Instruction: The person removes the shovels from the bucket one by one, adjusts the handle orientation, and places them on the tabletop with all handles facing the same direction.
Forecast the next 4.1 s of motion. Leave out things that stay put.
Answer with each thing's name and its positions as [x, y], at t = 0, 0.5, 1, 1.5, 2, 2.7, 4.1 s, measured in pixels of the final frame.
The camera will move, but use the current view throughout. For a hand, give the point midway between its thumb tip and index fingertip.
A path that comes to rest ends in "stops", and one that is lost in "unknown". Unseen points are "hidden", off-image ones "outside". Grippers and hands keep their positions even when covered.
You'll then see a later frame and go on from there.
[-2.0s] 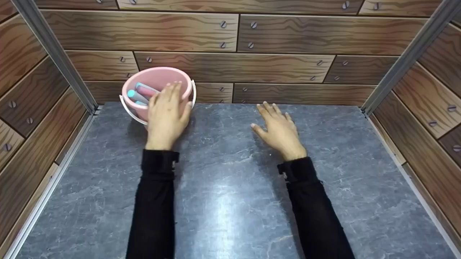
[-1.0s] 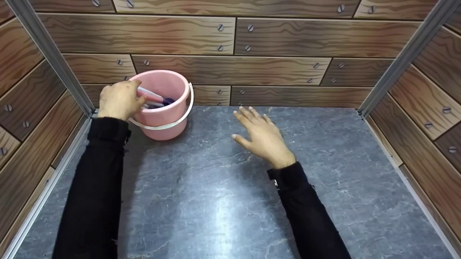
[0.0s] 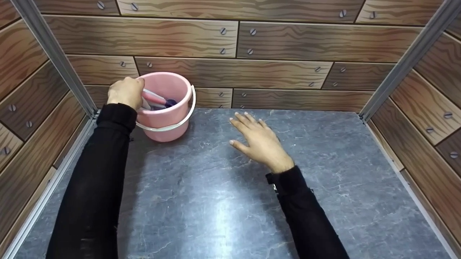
light blue toy shovel: hidden [142, 103] [140, 93] [141, 85] [143, 75] [157, 61] [204, 84]
left hand: [148, 98] [149, 96] [149, 83] [150, 71] [153, 65] [160, 63] [203, 97]

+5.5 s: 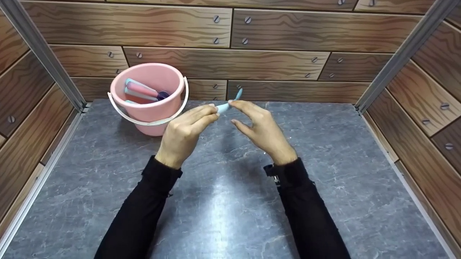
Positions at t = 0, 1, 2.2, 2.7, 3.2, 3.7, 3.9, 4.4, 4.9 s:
light blue toy shovel: [225, 106] [236, 124] [270, 119] [286, 115] [302, 114] [314, 113] [317, 111] [323, 111] [321, 114]
left hand: [223, 121] [237, 133] [246, 138] [247, 143] [249, 148] [249, 155] stops
right hand: [238, 116] [241, 128] [278, 125] [293, 121] [308, 119] [320, 118] [323, 116] [330, 114] [328, 120]

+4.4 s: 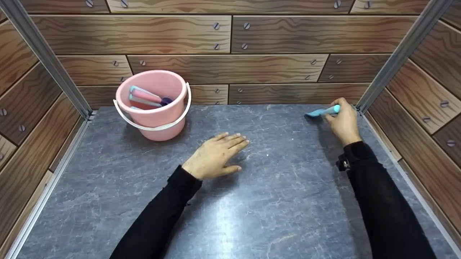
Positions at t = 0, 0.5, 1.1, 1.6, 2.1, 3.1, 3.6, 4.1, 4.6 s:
light blue toy shovel: [323, 112] [322, 115] [316, 118] [316, 120] [312, 114] [318, 121] stops
left hand: [251, 158] [250, 158] [249, 158] [249, 157] [244, 149] [234, 137] [227, 130] [218, 124] [198, 114]
right hand: [331, 115] [329, 120] [323, 128] [322, 128] [312, 120] [278, 121] [271, 124] [266, 130] unknown

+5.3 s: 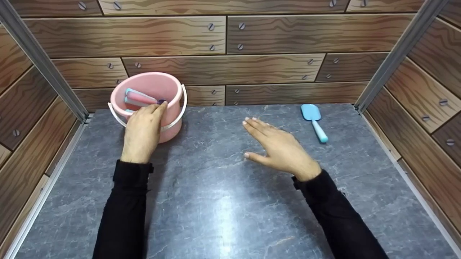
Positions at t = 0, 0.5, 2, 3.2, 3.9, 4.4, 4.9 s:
purple toy shovel with pink handle: [148, 100] [148, 100] [148, 100] [151, 109] [158, 107] [162, 104] [161, 100]
pink bucket with white handle: [149, 107] [150, 113] [154, 115] stops
left hand: [172, 114] [172, 120] [148, 114] [147, 110] [168, 113] [166, 106] [166, 96]
right hand: [251, 142] [250, 143] [242, 153] [237, 162] unknown

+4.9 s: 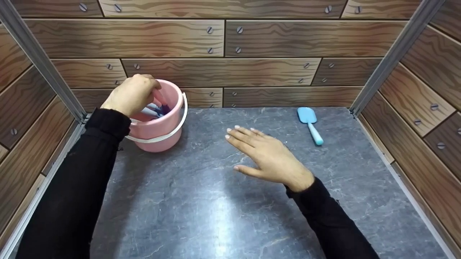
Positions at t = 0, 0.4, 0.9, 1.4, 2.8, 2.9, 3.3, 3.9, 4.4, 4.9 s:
purple toy shovel with pink handle: [160, 100] [160, 97] [156, 92] [155, 83] [175, 76] [180, 77] [191, 83] [207, 94] [219, 105] [232, 117]
left hand: [165, 97] [162, 98] [157, 91] [157, 86] [177, 84] [179, 85] [190, 94] [205, 108] [217, 120] [229, 131]
right hand: [237, 155] [238, 145] unknown

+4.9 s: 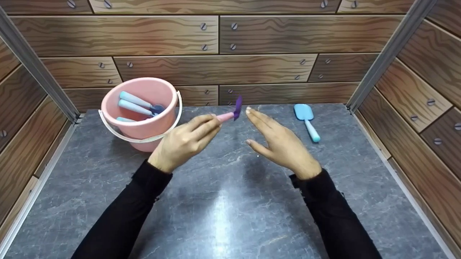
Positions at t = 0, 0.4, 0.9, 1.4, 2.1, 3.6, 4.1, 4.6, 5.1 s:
purple toy shovel with pink handle: [228, 116] [236, 125] [245, 136] [247, 136] [265, 122] [289, 120] [293, 118] [287, 118] [287, 120]
left hand: [224, 129] [232, 137] [242, 146] [246, 146] [241, 139] unknown
right hand: [254, 131] [253, 131] [252, 138] [255, 140] [274, 128] [296, 125] [302, 115] [298, 121] [298, 128]

